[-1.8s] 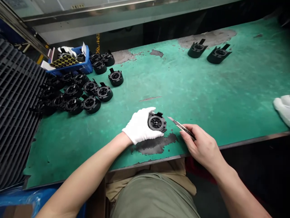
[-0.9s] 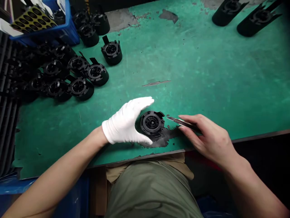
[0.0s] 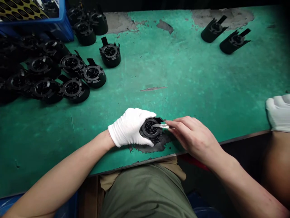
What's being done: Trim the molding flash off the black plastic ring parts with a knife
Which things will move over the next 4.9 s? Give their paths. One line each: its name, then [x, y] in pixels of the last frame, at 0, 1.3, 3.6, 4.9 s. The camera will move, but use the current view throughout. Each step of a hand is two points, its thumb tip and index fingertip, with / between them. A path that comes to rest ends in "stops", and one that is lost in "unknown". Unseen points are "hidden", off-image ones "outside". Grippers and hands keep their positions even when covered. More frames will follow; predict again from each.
white-handled trimming knife: [169, 127] [168, 135] [167, 122] [164, 119]
right hand: [171, 130]/[167, 124] [170, 138]/[166, 132] [164, 130]/[159, 120] [162, 122]/[157, 121]

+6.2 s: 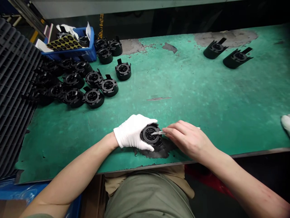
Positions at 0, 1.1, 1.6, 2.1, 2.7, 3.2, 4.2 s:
white-handled trimming knife: [170, 131] [161, 147] [158, 146] [157, 140] [172, 136] [167, 138] [169, 139]
left hand: [155, 152]/[157, 123] [155, 152]/[158, 123] [154, 150]/[156, 120] [146, 138]/[149, 119] [153, 136]/[155, 119] [158, 152]/[158, 121] [161, 150]/[160, 128]
right hand: [170, 134]/[164, 131] [158, 146]/[153, 141] [158, 145]/[154, 141] [156, 138]/[152, 132] [168, 133]/[163, 127] [165, 136]/[161, 133] [165, 136]/[161, 136]

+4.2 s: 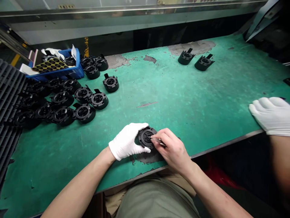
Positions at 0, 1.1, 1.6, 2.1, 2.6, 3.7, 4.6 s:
black plastic ring part: [147, 138] [146, 142] [155, 133] [153, 133] [158, 138] stops
white-handled trimming knife: [160, 142] [204, 132] [182, 133] [173, 138] [176, 143] [170, 150] [157, 150]
left hand: [155, 153]/[151, 132] [151, 131]/[154, 129] [164, 157]/[151, 120] [163, 147]/[156, 119] [160, 159]/[160, 126] [166, 154]/[162, 129] [164, 153]/[163, 132]
right hand: [156, 139]/[153, 140] [197, 133]/[196, 127] [183, 139]/[179, 133] [178, 142]/[176, 140] [172, 140]/[175, 144] [164, 150]/[163, 147] [158, 157]/[157, 146]

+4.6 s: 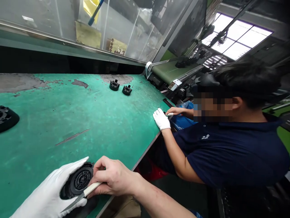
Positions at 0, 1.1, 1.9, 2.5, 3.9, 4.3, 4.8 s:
black plastic ring part: [80, 181] [82, 183] [80, 184] [78, 190] [65, 175] [65, 178] [69, 177]
white-handled trimming knife: [85, 193] [109, 170] [102, 178] [83, 156] [97, 162] [87, 165] [87, 166]
left hand: [88, 196]/[89, 165] [87, 209]/[89, 166] [83, 189]/[78, 175] [73, 178]/[81, 172] [75, 189]/[60, 155] [74, 188]/[62, 155] [73, 189]/[67, 159]
right hand: [84, 204]/[87, 185] [108, 176]/[104, 169] [94, 186]/[96, 180] [72, 164]/[76, 163] [97, 167]/[91, 162] [91, 169]/[85, 165] [91, 169]/[82, 167]

